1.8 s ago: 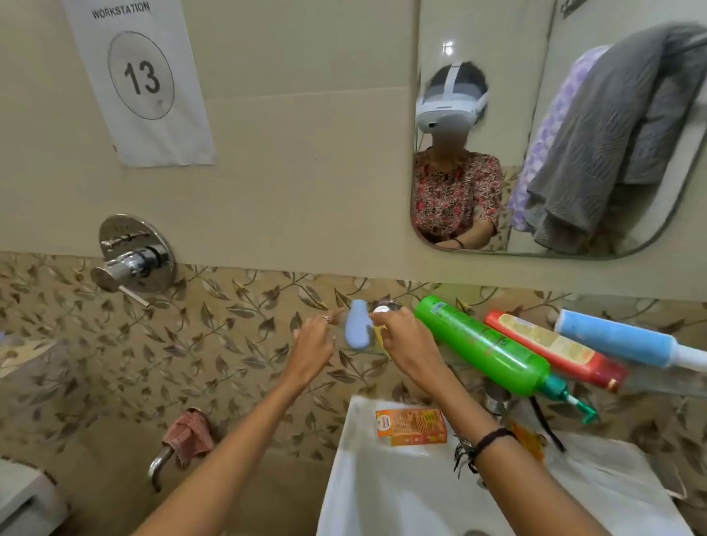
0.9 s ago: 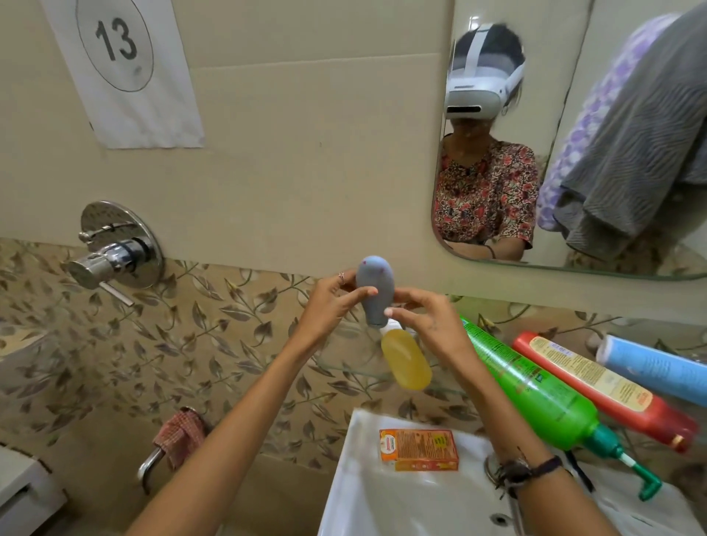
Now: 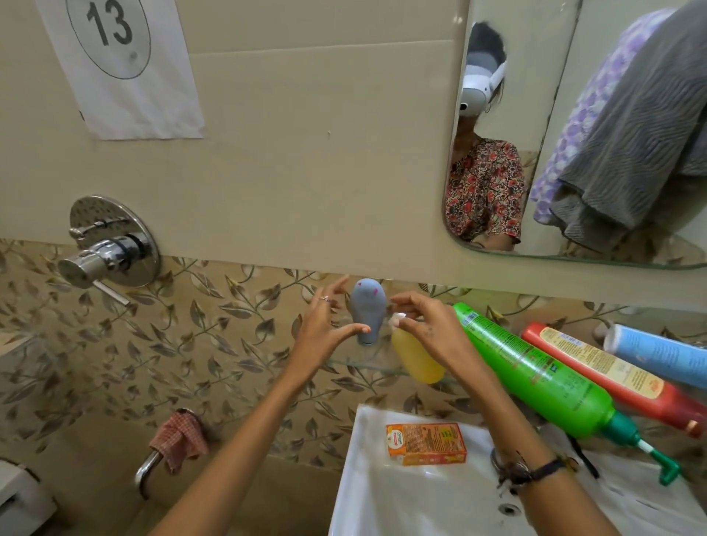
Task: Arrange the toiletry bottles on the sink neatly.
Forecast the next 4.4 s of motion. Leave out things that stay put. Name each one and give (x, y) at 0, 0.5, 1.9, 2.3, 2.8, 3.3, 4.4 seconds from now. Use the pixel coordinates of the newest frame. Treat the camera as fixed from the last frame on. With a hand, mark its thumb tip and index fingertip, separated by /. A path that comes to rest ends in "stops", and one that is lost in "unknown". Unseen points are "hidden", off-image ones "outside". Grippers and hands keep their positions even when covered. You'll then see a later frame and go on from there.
small yellow squeeze bottle: (415, 354) (418, 353) (429, 316) (414, 309) stops
green Vatika pump bottle: (538, 377) (538, 377) (538, 377) (538, 377) (538, 377) (524, 369) (542, 299)
left hand: (368, 324)/(349, 278) (409, 379)/(416, 341) (422, 342)/(418, 315) (411, 339)/(406, 318) (471, 388)/(481, 364) (526, 410)/(556, 368) (555, 283)/(555, 260)
right hand: (396, 319)/(389, 300) (430, 344)/(426, 328) (429, 334)/(434, 312) (418, 326)/(427, 301) (482, 372)/(481, 367) (549, 428)/(552, 425) (533, 325)/(537, 292)

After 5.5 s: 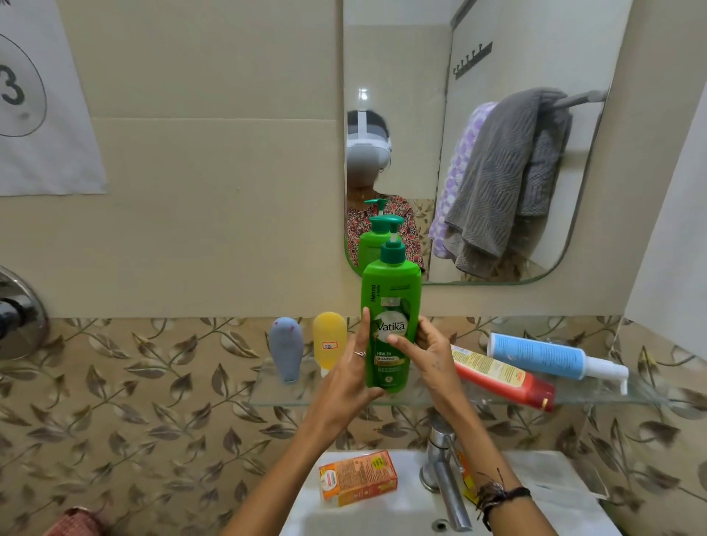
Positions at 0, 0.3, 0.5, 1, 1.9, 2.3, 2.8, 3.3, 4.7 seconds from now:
red shampoo bottle: (497, 377) (497, 377) (497, 377) (497, 377) (486, 374) (497, 326) (464, 332) (450, 321) (450, 320)
light blue bottle with white pump: (547, 358) (547, 358) (547, 358) (547, 358) (547, 358) (547, 358) (547, 358) (547, 358) (551, 335)
left hand: (390, 383)/(362, 305) (391, 384)/(359, 309) (390, 378)/(361, 311) (389, 385)/(372, 322) (514, 409)/(516, 365) (491, 336)/(492, 309) (461, 313)/(461, 292) (438, 361)/(424, 315) (549, 357)/(546, 331)
right hand: (388, 336)/(391, 316) (392, 358)/(398, 323) (391, 357)/(395, 325) (403, 363)/(414, 333) (548, 405)/(566, 398) (517, 358)/(565, 332) (456, 360)/(462, 333) (449, 350)/(452, 320) (546, 363)/(554, 341)

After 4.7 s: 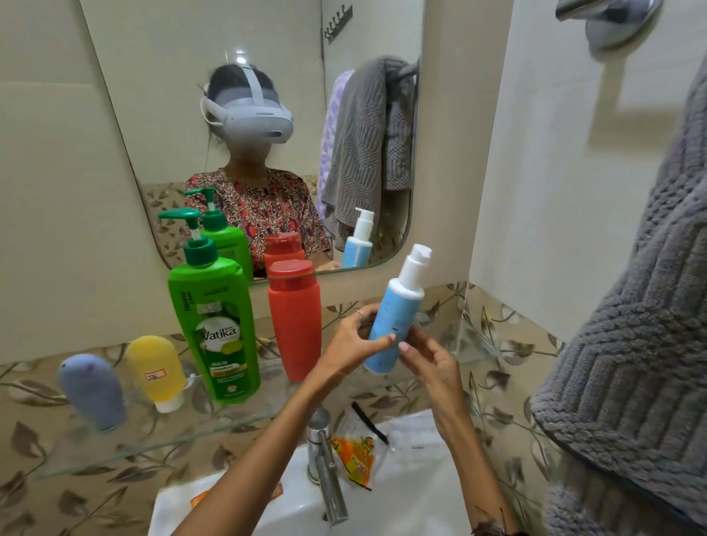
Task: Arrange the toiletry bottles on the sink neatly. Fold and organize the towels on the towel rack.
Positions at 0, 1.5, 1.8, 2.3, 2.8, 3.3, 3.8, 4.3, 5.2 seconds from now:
light blue bottle with white pump: (395, 317) (368, 313) stops
left hand: (396, 339)/(396, 312) (366, 349)/(349, 314) (365, 350)/(348, 317) (364, 348)/(346, 319) (365, 349)/(348, 321) (360, 356)/(353, 336) (362, 359)/(367, 342) (379, 408)/(389, 336) outside
right hand: (396, 344)/(403, 320) (365, 353)/(376, 320) (364, 352)/(376, 319) (364, 352)/(374, 319) (365, 352)/(374, 320) (385, 345)/(392, 323) (378, 342)/(378, 329) (400, 374)/(404, 327) unknown

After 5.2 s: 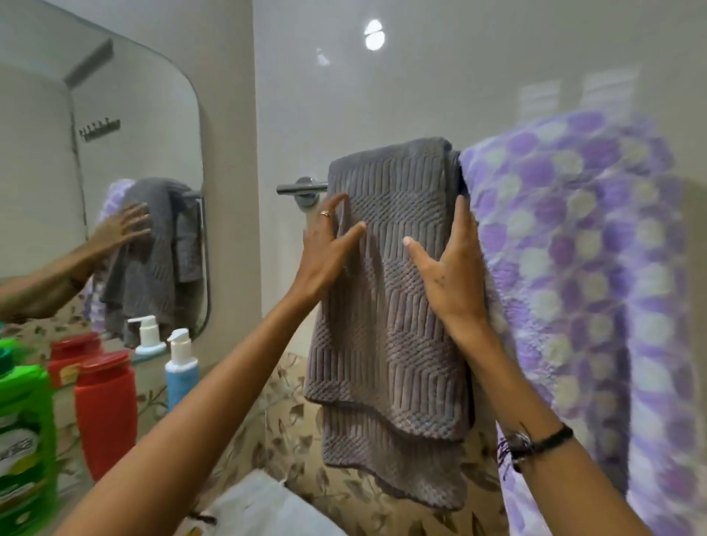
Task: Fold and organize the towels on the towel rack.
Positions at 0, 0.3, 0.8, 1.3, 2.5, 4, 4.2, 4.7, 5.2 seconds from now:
gray textured towel: (389, 315) (385, 313) (380, 331) (374, 344) (394, 439) (386, 499) (383, 467) (368, 359) (350, 290)
left hand: (365, 223)/(348, 191) (386, 190)/(343, 166) (372, 267)/(336, 235) (367, 298)/(332, 256) (391, 366)/(392, 348) (317, 405)/(313, 410) (268, 381)/(269, 394) (296, 337)/(242, 260) (273, 231)/(254, 139)
right hand: (406, 236)/(461, 194) (393, 207)/(455, 176) (384, 284)/(423, 249) (396, 221)/(445, 201) (384, 380)/(385, 320) (461, 388)/(457, 367) (479, 352)/(469, 330) (456, 313)/(443, 240) (440, 201)/(405, 132)

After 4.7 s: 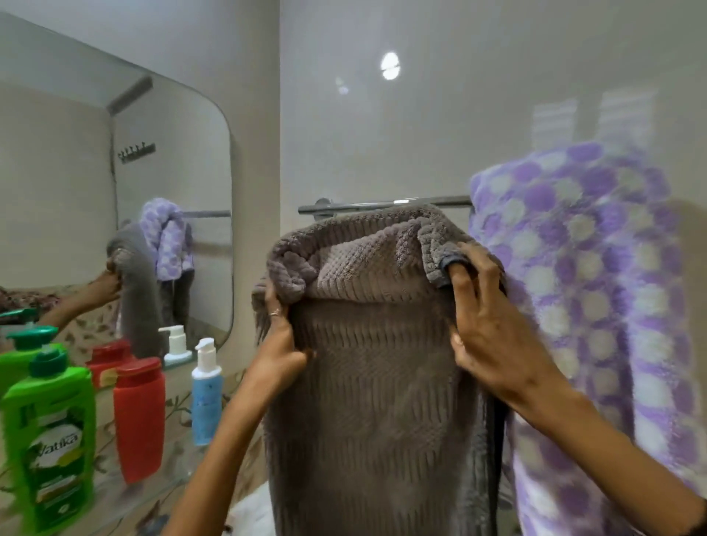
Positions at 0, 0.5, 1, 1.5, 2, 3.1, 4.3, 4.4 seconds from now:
gray textured towel: (381, 370) (366, 305) (378, 282) (380, 302) (369, 314) (361, 321) (388, 305) (387, 303)
left hand: (314, 348)/(267, 275) (295, 249)/(282, 169) (353, 189)/(346, 175) (360, 191)/(333, 198) (332, 195)/(335, 196) (294, 221)/(308, 226) (338, 188)/(334, 201) (337, 190)/(341, 189)
right hand: (464, 327)/(451, 259) (448, 223)/(416, 162) (425, 171)/(414, 145) (405, 188)/(435, 192) (407, 188)/(412, 193) (426, 238)/(465, 199) (400, 184)/(432, 191) (404, 185)/(433, 191)

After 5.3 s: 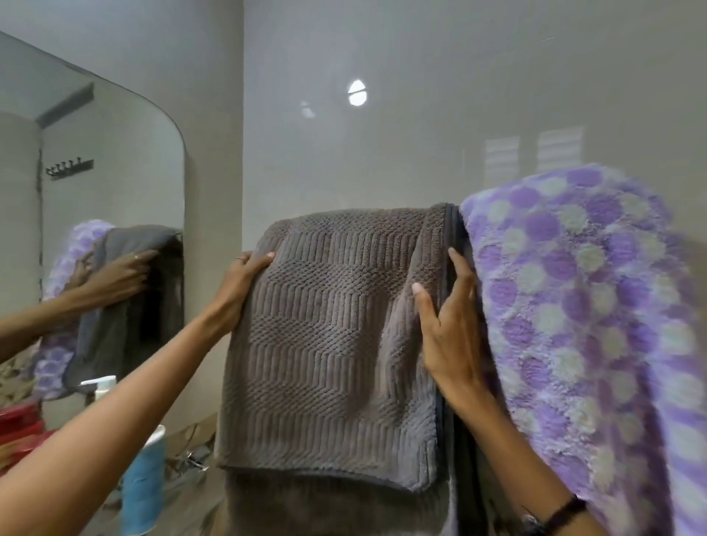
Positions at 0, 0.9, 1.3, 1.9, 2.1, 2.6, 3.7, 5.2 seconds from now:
gray textured towel: (345, 370) (358, 336) (352, 340) (356, 334) (356, 340) stops
purple and white dotted towel: (591, 348) (591, 348) (591, 348) (591, 348) (591, 348) (591, 348) (631, 377) (644, 420)
left hand: (272, 253)/(273, 260) (263, 223)/(258, 225) (295, 200)/(294, 198) (327, 203)/(332, 222) (327, 203)/(330, 225) (389, 254)/(381, 231) (556, 229)/(490, 225) (563, 306)/(539, 286)
right hand: (418, 283)/(448, 247) (427, 243)/(436, 210) (387, 196)/(394, 182) (379, 203)/(397, 223) (375, 211)/(396, 217) (444, 234)/(434, 209) (582, 214)/(614, 185) (604, 250)/(594, 255)

